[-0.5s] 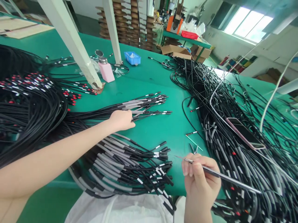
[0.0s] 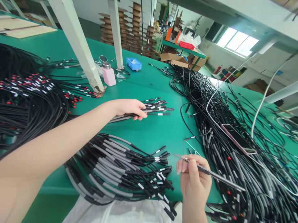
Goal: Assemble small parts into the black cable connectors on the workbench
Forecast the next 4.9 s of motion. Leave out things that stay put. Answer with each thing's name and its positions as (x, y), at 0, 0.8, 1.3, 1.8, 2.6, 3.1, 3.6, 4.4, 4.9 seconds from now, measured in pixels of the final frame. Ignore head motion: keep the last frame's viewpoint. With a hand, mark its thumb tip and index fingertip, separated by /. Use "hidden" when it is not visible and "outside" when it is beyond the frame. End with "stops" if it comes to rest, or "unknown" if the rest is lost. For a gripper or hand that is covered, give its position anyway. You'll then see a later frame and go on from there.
metal craft knife: (209, 173) (153, 140) (154, 139) (155, 138) (154, 123) (154, 136) (152, 138) (155, 137) (151, 138)
black branched cable with connectors: (145, 112) (135, 128) (122, 127) (123, 133) (119, 133) (121, 134) (120, 135) (124, 137) (124, 137)
left hand: (150, 120)/(145, 117) (143, 133)/(140, 141) (135, 128)/(131, 135) (137, 136)/(132, 141) (134, 137)/(127, 145) (135, 140)/(127, 147) (135, 141)/(127, 146) stops
right hand: (192, 158)/(188, 159) (136, 123)/(136, 124) (131, 127)/(143, 134) (140, 128)/(142, 126) (154, 126)/(154, 109) (144, 130)/(142, 137) (142, 131)/(140, 139) (144, 130)/(144, 139) (141, 132)/(142, 142)

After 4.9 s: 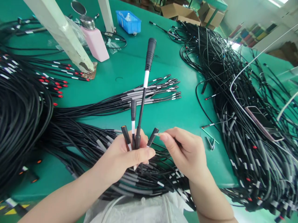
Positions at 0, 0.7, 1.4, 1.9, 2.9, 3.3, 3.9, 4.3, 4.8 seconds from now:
metal craft knife: (176, 141) (173, 145) (179, 141) (173, 146) (173, 149) (193, 138) (216, 136) (215, 133) (189, 150)
black branched cable with connectors: (137, 142) (137, 140) (138, 137) (138, 137) (143, 140) (157, 147) (165, 155) (153, 153) (149, 148)
left hand: (156, 150)/(141, 153) (158, 148)/(140, 150) (160, 143)/(148, 152) (159, 142)/(146, 156) (161, 153)/(145, 152) (168, 152)/(164, 159) (168, 158)/(168, 158) (159, 139)/(160, 147) (166, 131)/(164, 133)
right hand: (161, 133)/(162, 145) (157, 137)/(158, 149) (164, 132)/(162, 145) (157, 138)/(158, 152) (156, 140)/(159, 153) (189, 122)/(183, 117) (201, 138)/(192, 139) (196, 136)/(191, 136) (170, 155)/(174, 153)

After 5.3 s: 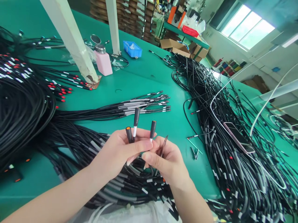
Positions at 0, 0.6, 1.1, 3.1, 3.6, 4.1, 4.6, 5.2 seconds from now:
metal craft knife: (162, 151) (163, 150) (173, 144) (178, 206) (172, 159) (173, 150) (171, 148) (191, 147)
black branched cable with connectors: (136, 144) (138, 143) (142, 143) (142, 154) (147, 156) (151, 154) (150, 151) (154, 148)
left hand: (156, 142)/(153, 138) (157, 145)/(149, 142) (150, 137)/(149, 134) (156, 157)/(150, 159) (156, 161)/(157, 162) (152, 157)/(144, 172) (147, 151)/(143, 169) (146, 128)/(147, 130)
right hand: (142, 156)/(153, 158) (145, 152)/(145, 162) (157, 136)/(156, 145) (217, 201)/(189, 207) (149, 153)/(148, 153) (159, 140)/(157, 139) (159, 138)/(158, 137) (177, 138)/(179, 139)

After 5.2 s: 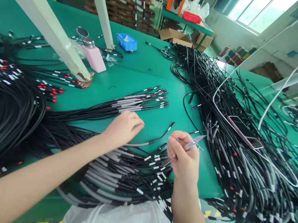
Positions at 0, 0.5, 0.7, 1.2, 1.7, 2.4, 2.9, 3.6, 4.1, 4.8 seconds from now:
metal craft knife: (186, 147) (193, 148) (190, 147) (186, 151) (170, 137) (153, 150) (149, 151) (166, 138) (157, 144) (158, 135)
black branched cable with connectors: hidden (151, 99) (158, 93) (150, 123) (116, 117) (107, 123) (120, 130) (122, 133) (124, 136) (138, 144)
left hand: (142, 126)/(143, 128) (150, 106)/(149, 100) (159, 99)/(156, 98) (159, 134)/(152, 137) (133, 119)/(128, 124) (133, 126)/(128, 133) (139, 137)/(131, 143) (139, 139)/(138, 143) (141, 151)/(137, 150) (155, 153)/(145, 158)
right hand: (171, 137)/(174, 138) (175, 137)/(175, 138) (174, 135)/(173, 136) (170, 136)/(168, 134) (152, 122)/(157, 131) (132, 139)/(134, 143) (127, 148)/(137, 151) (170, 128)/(153, 123) (147, 140)/(142, 139) (140, 134)/(153, 124)

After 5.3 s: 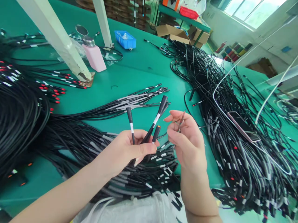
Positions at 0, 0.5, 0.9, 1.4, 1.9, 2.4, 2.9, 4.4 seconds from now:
metal craft knife: (178, 133) (182, 130) (178, 132) (176, 137) (177, 139) (171, 142) (168, 145) (187, 141)
left hand: (162, 147)/(157, 148) (162, 146)/(151, 147) (161, 148)/(145, 150) (160, 151)/(147, 150) (161, 151)/(149, 148) (161, 149)/(150, 145) (158, 150)/(148, 149) (154, 152)/(153, 143)
right hand: (168, 130)/(170, 115) (174, 123)/(172, 118) (180, 121)/(163, 121) (162, 130)/(159, 139) (162, 132)/(159, 142) (158, 135)/(157, 146) (153, 138)/(152, 148) (172, 136)/(171, 140)

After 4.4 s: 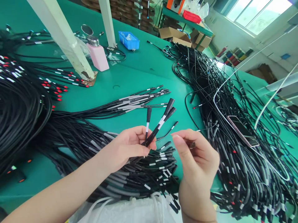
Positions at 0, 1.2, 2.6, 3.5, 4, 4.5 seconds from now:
metal craft knife: (188, 143) (165, 144) (165, 146) (173, 141) (172, 142) (168, 143)
black branched cable with connectors: (151, 136) (135, 129) (141, 135) (141, 135) stops
left hand: (155, 153)/(154, 144) (152, 135)/(151, 137) (153, 147)/(147, 148) (153, 147)/(149, 147) (152, 149)/(150, 148) (153, 150)/(148, 150)
right hand: (174, 138)/(172, 142) (145, 146)/(150, 150) (151, 141)/(151, 151) (159, 136)/(158, 144) (159, 134)/(158, 143) (154, 136)/(158, 148)

